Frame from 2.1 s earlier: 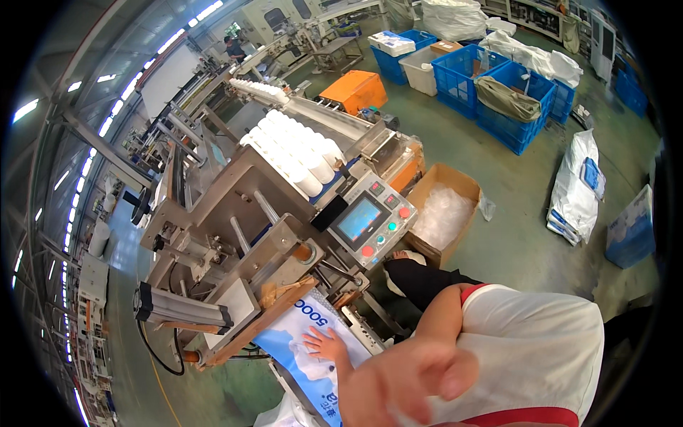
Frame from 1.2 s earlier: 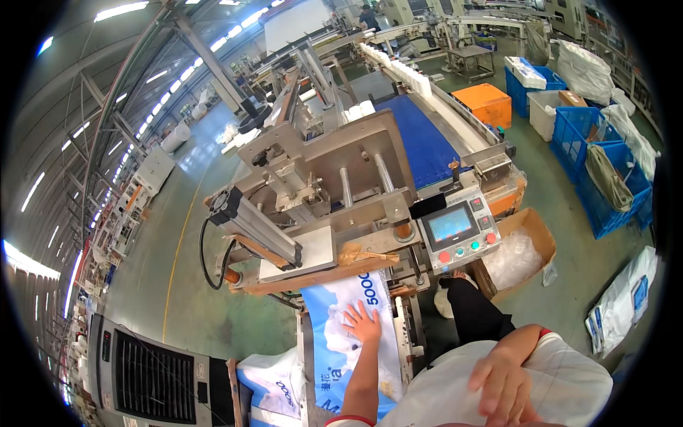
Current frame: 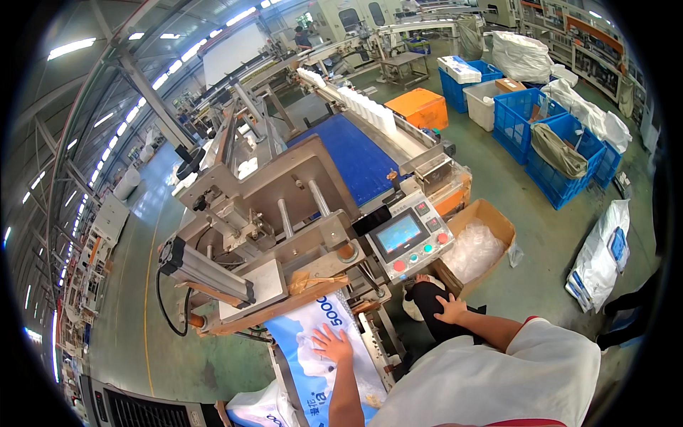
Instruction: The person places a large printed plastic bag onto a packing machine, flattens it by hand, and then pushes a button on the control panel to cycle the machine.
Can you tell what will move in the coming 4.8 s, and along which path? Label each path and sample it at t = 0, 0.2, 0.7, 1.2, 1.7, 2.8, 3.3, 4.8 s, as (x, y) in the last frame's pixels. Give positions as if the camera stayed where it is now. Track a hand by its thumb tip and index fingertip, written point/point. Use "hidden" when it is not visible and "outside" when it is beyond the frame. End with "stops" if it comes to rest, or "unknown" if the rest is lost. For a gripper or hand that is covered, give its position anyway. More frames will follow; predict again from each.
blue and white printed plastic bag: (326, 363) hidden hidden hidden (330, 365) (326, 381) (326, 381) (325, 391)

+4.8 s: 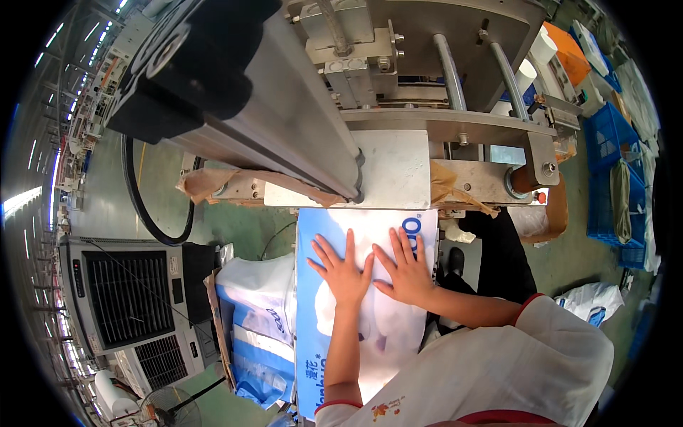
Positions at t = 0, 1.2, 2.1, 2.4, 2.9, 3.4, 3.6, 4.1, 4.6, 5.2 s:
blue and white printed plastic bag: (361, 315) (359, 346) (356, 343) (360, 322) (360, 316) (352, 299) stops
blue and white printed plastic bag: (259, 320) (259, 320) (259, 320) (259, 320) (259, 320) (245, 302) (244, 299) (250, 311) (404, 325) (406, 292)
left hand: (371, 255)/(349, 233) (359, 251)/(334, 236) (376, 281)/(357, 265) (380, 251)/(357, 233) (353, 252)/(342, 237) (270, 271)/(245, 272) (268, 279)/(250, 280) (251, 316)/(234, 308) (435, 295)/(425, 278) (374, 292)/(354, 275)
right hand: (377, 283)/(379, 245) (379, 296)/(375, 261) (403, 327)/(386, 321) (409, 297)/(391, 293) (410, 292)/(397, 289) (456, 273)/(453, 264) (450, 274)/(447, 265) (437, 282)/(433, 275) (460, 275)/(443, 259) (489, 258)/(487, 254)

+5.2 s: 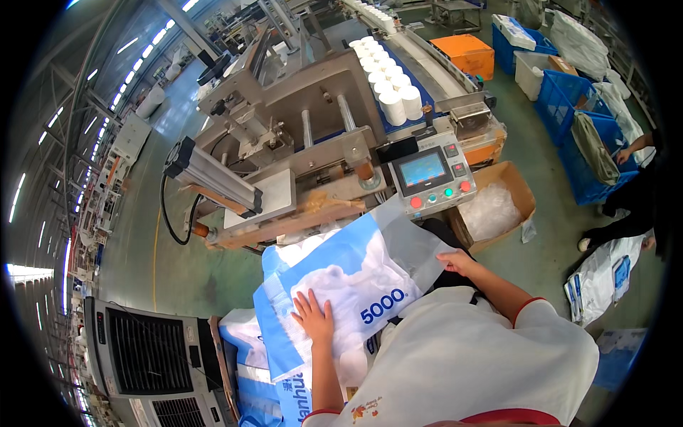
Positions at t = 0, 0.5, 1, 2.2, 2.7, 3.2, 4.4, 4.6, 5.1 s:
blue and white printed plastic bag: (341, 290) (321, 304) (331, 340) hidden (328, 335) (334, 342) (317, 297) (313, 287) (313, 283)
clear plastic offcut strip: hidden (294, 234) (294, 234) (492, 202) (479, 208) (486, 202) hidden hidden hidden
left hand: (328, 303)/(309, 291) (301, 321)/(281, 315) (334, 359)/(314, 368) unknown
right hand: (437, 257)/(436, 255) (406, 253)/(406, 252) (366, 260)/(364, 251) (524, 177)/(525, 178) (476, 216)/(478, 214) (355, 263)/(353, 256) (361, 219)/(364, 214) (354, 197)/(357, 195) (348, 191)/(349, 194)

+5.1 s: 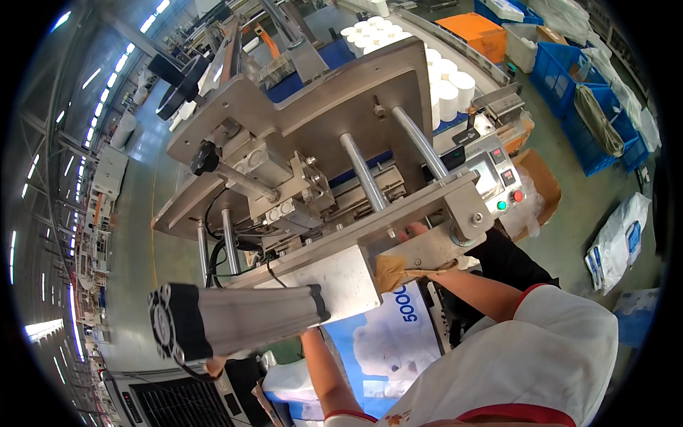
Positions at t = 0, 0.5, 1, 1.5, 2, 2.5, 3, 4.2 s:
blue and white printed plastic bag: (382, 347) (383, 345) (376, 338) (375, 332) (376, 328) (376, 327) (377, 326) hidden
left hand: (317, 276)/(314, 286) (317, 262)/(312, 271) (311, 262)/(306, 269) (379, 292)/(355, 287) (393, 297)/(369, 291) stops
right hand: (398, 226)/(398, 227) (401, 211)/(400, 218) (394, 222)/(388, 210) (421, 254)/(420, 243) (461, 289)/(458, 286) (468, 289)/(465, 287) (472, 285)/(471, 285) (481, 288)/(478, 287)

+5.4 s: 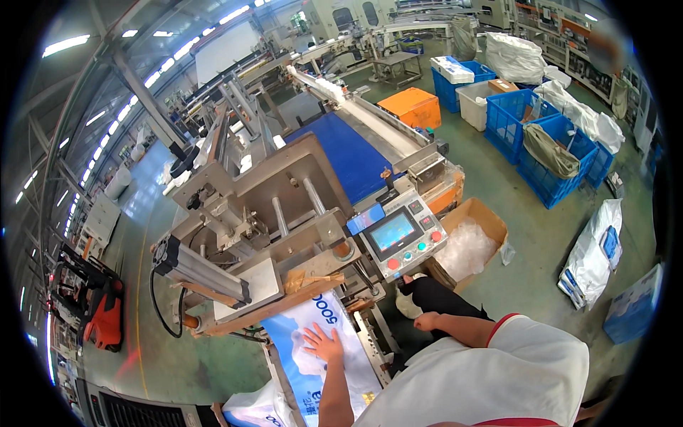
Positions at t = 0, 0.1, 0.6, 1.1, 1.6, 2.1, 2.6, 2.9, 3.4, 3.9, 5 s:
blue and white printed plastic bag: (320, 358) (320, 357) (323, 331) (311, 331) (334, 367) (335, 361) (336, 363) (334, 370) (333, 369) (331, 376) (336, 399)
left hand: (335, 330)/(314, 324) (336, 329)/(314, 323) (330, 327)/(308, 321) (325, 327)/(304, 321) (341, 320)/(319, 315) (340, 317)/(318, 313) (335, 315)/(314, 312) (334, 319)/(313, 317) (314, 320)/(295, 317) (314, 322)/(292, 319) (314, 332)/(293, 328)
right hand: (418, 328)/(415, 328) (418, 327)/(415, 327) (409, 328)/(407, 327) (408, 326)/(409, 325) (435, 312)/(436, 311) (425, 307)/(426, 306) (424, 311)/(426, 311) (394, 310)/(395, 311) (326, 319)/(314, 305) unknown

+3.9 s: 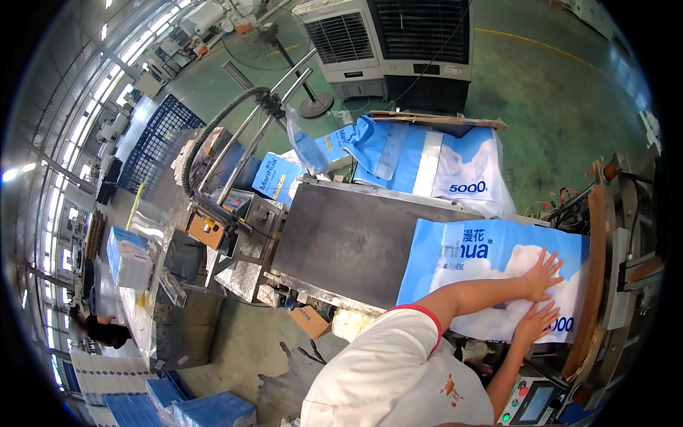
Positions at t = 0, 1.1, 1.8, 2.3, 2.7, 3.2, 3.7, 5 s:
blue and white printed plastic bag: (493, 275) (476, 276) (481, 267) (469, 265) (462, 267) (462, 273) (471, 273) (448, 265)
left hand: (550, 300)/(564, 278) (547, 301)/(560, 279) (546, 291)/(560, 270) (543, 285)/(557, 263) (543, 282)/(558, 257) (541, 279)/(556, 249) (516, 288)/(525, 261) (419, 278)/(426, 259)

